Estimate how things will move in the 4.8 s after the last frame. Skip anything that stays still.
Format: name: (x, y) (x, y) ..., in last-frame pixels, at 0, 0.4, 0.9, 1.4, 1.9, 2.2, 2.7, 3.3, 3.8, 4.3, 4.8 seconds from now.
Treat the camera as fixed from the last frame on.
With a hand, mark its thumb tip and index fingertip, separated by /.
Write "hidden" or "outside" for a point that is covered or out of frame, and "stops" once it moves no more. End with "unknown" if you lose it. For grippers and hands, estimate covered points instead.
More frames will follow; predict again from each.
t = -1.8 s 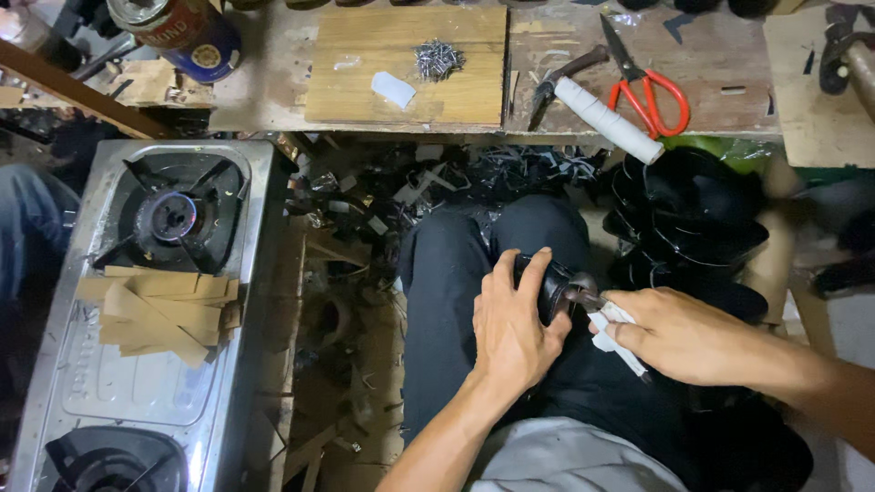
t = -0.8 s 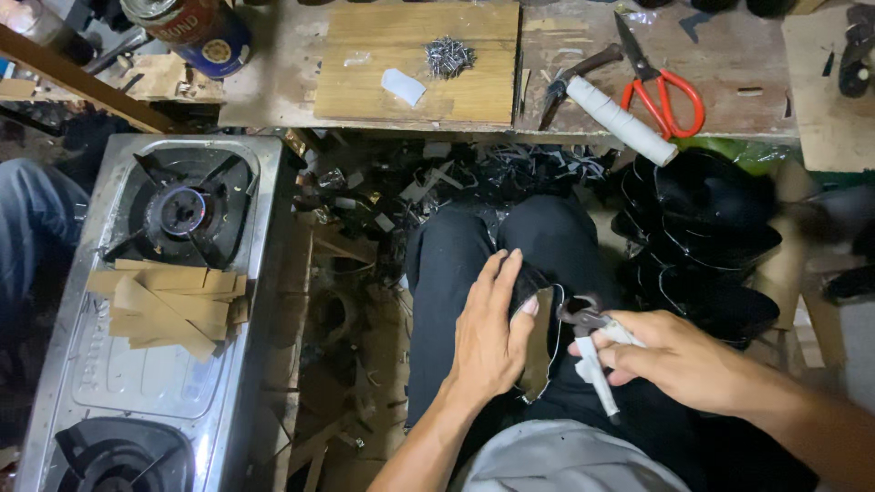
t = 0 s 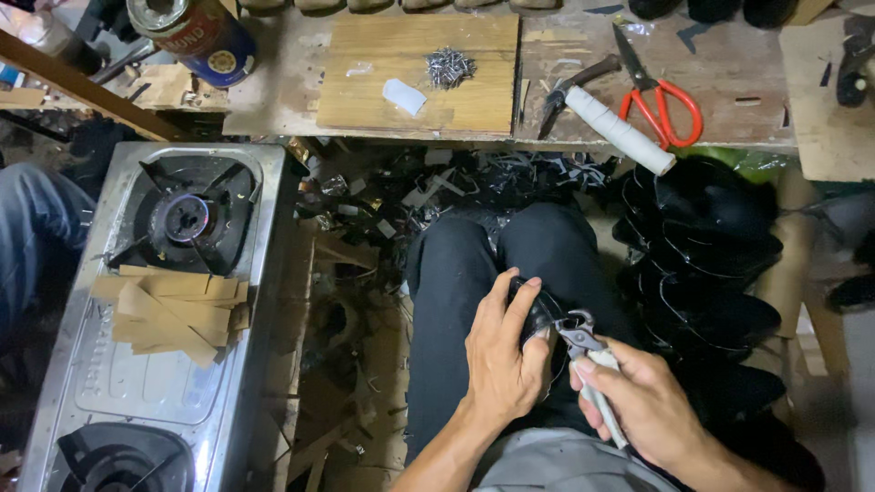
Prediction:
black shoe on a wooden last: (541, 328) (562, 338) (551, 333) (567, 343) (587, 369) (571, 334) (566, 327) (549, 313) (556, 310) (558, 311) (546, 311)
pincers with white-wrapped handles: (589, 351) (621, 365) (603, 364) (626, 372) (671, 386) (622, 359) (614, 351) (595, 339) (603, 337) (608, 337) (640, 320)
left hand: (538, 334)/(531, 281) (567, 365)/(560, 292) (557, 356)/(550, 290) (578, 371)/(554, 297) (580, 363)/(571, 319) (577, 356)/(560, 268) (575, 351)/(555, 268) (554, 336)/(542, 260) (561, 331)/(542, 261) (560, 328)/(546, 269) (524, 390)/(510, 312)
right hand: (584, 363)/(576, 378) (626, 387)/(600, 371) (592, 379)/(584, 374) (623, 386)/(610, 381) (660, 393)/(652, 399) (619, 373)/(609, 349) (623, 374)/(595, 362) (585, 351)/(577, 327) (591, 352)/(586, 342) (598, 352)/(589, 328) (649, 329)/(627, 327)

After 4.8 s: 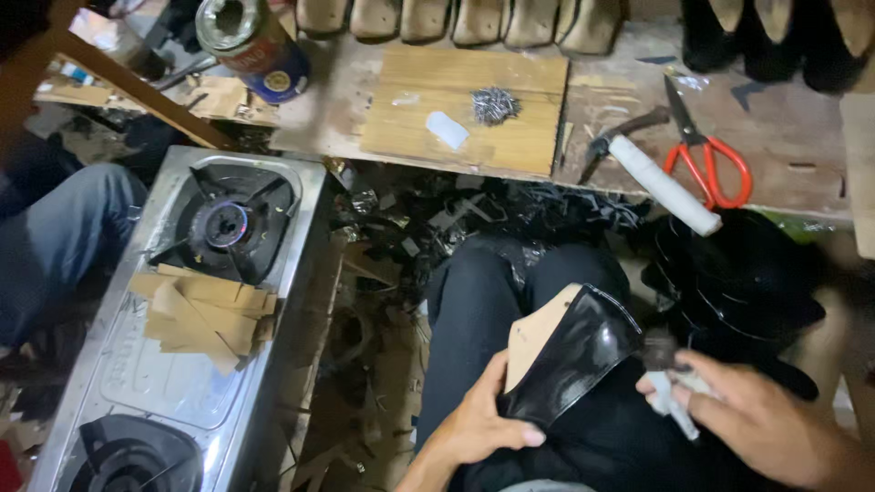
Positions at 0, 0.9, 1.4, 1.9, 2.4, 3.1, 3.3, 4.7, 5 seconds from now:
black shoe on a wooden last: (566, 355) (167, 170) (286, 315) (525, 290) (528, 292) (540, 286) stops
pincers with white-wrapped handles: (664, 376) (590, 386) (584, 382) (538, 350) (523, 334) (530, 332) (528, 330) (571, 309) (590, 309)
left hand: (536, 436)/(528, 351) (229, 194)/(103, 171) (286, 389)/(231, 316) (482, 321)/(484, 292) (487, 329)/(489, 299) (504, 315)/(512, 287) (508, 308)/(512, 279) (533, 303)/(530, 270) (540, 298)/(540, 261)
right hand: (674, 388)/(649, 382) (574, 393)/(562, 374) (580, 402)/(569, 384) (540, 367)/(523, 350) (546, 366)/(528, 322) (551, 359)/(542, 315) (546, 355)/(539, 315) (585, 328)/(585, 299) (590, 322)/(589, 293)

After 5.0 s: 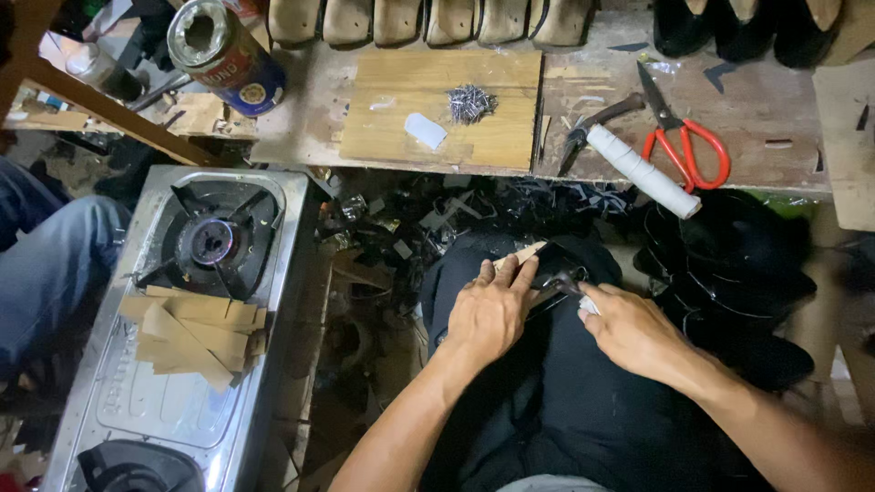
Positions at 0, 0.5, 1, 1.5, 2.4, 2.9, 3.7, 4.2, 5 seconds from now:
pincers with white-wrapped handles: (582, 299) (584, 305) (592, 300) (597, 303) (573, 302) (556, 317) (523, 330) (535, 359) (581, 321)
left hand: (532, 291)/(529, 255) (533, 298)/(532, 260) (543, 290)/(536, 253) (548, 293)/(539, 259) (524, 294)/(527, 260) (496, 309)/(492, 283) (497, 336)/(493, 280) (498, 342)/(496, 281) (508, 316)/(504, 278)
right hand: (583, 312)/(580, 284) (589, 314)/(586, 295) (593, 317)/(594, 305) (595, 316)/(592, 291) (571, 310)/(587, 318) (560, 332)/(566, 325) (531, 342)/(545, 339) (525, 356)/(536, 347) (575, 329)/(571, 324)

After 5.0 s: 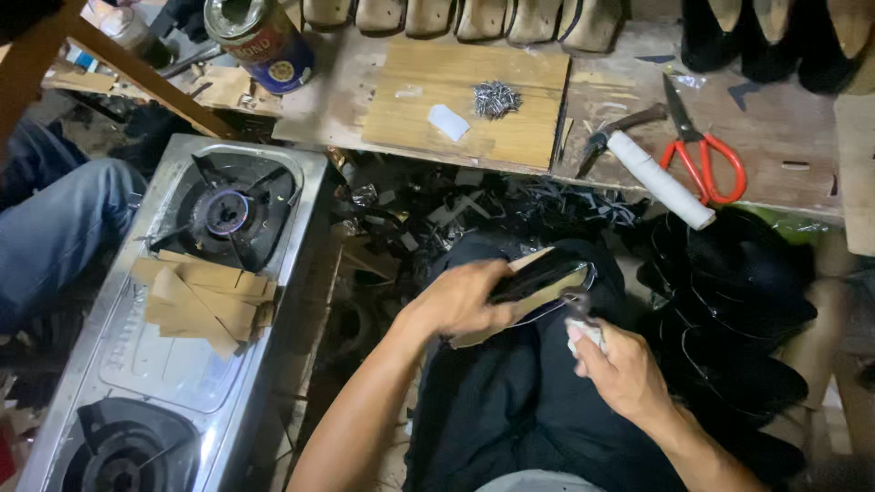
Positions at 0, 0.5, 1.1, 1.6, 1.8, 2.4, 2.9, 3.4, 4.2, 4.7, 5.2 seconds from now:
black shoe on a wooden last: (530, 290) (542, 270) (540, 286) (546, 286) (548, 285) (550, 290) (551, 287) (555, 290) (557, 283) (554, 280) (532, 284)
pincers with white-wrapped handles: (581, 325) (587, 358) (530, 339) (528, 335) (533, 341) (567, 330) (560, 334) (578, 330) (575, 322) (581, 310) (575, 307)
left hand: (510, 314)/(508, 276) (513, 285)/(498, 235) (489, 329)/(504, 286) (509, 314)/(514, 270) (515, 311)/(522, 274) (511, 320)/(525, 279) (529, 311)/(536, 266) (529, 315)/(539, 267) (540, 307)/(542, 250) (534, 305)/(534, 253) (470, 312)/(474, 281)
right hand: (574, 331)/(570, 327) (579, 369)/(570, 347) (534, 355)/(531, 331) (535, 357)/(540, 328) (530, 358)/(530, 343) (572, 347)/(564, 308) (562, 353)/(564, 321) (585, 349)/(581, 318) (570, 335)/(574, 333) (577, 314)/(586, 321) (565, 318)/(582, 327)

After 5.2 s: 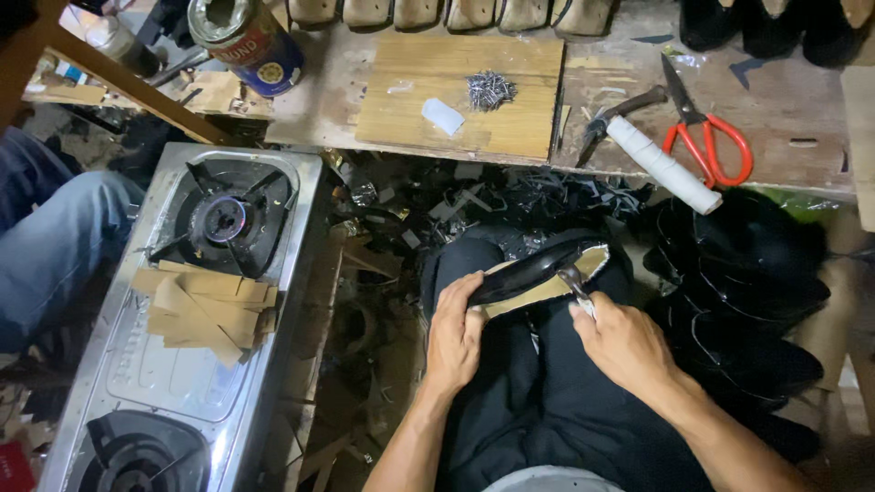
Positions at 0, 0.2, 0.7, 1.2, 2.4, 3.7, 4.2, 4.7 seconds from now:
black shoe on a wooden last: (537, 277) (543, 273) (539, 273) (535, 307) (234, 202) (554, 375) (545, 386) (543, 383)
pincers with white-wrapped handles: (582, 298) (582, 334) (590, 290) (685, 277) (281, 220) (595, 355) (583, 363) (553, 356)
left hand: (475, 308)/(478, 277) (475, 303)/(482, 273) (473, 298)/(480, 272) (447, 316)/(467, 290) (484, 334)/(486, 315) (531, 295)/(552, 304) (545, 330)/(546, 325) (528, 314)/(536, 314)
right hand: (572, 310)/(590, 318) (567, 334)/(569, 331) (590, 298)/(590, 304) (646, 285)/(640, 280) (297, 246)/(259, 177) (598, 373)/(586, 371) (593, 383)/(596, 381) (553, 364)/(568, 362)

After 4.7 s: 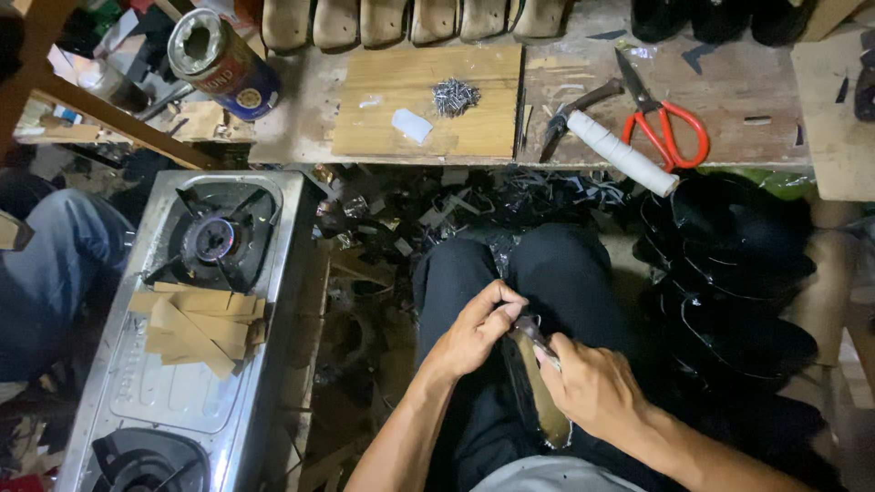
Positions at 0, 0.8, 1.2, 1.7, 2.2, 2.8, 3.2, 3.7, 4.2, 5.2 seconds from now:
black shoe on a wooden last: (533, 376) (533, 368) (543, 363) (541, 370) (542, 371) (540, 377) (549, 382) (545, 383) (545, 386) (519, 359)
pincers with white-wrapped handles: (541, 348) (556, 342) (560, 322) (571, 343) (559, 348) (555, 357) (579, 358) (564, 363) (559, 364) (547, 343)
left hand: (514, 308)/(522, 309) (523, 338)/(512, 275) (539, 338)/(529, 269) (533, 322)/(531, 280) (530, 323)/(537, 289) (522, 336)/(531, 302) (536, 346)/(541, 303) (533, 344)/(545, 302) (526, 353)/(543, 313) (482, 286)/(504, 287)
right hand: (542, 356)/(557, 353) (557, 356)/(562, 370) (601, 357)/(570, 302) (570, 355)/(560, 323) (560, 362)/(562, 312) (562, 378)/(562, 324) (593, 384)/(573, 339) (574, 389)/(577, 349) (564, 375)/(574, 365) (542, 349)/(545, 351)

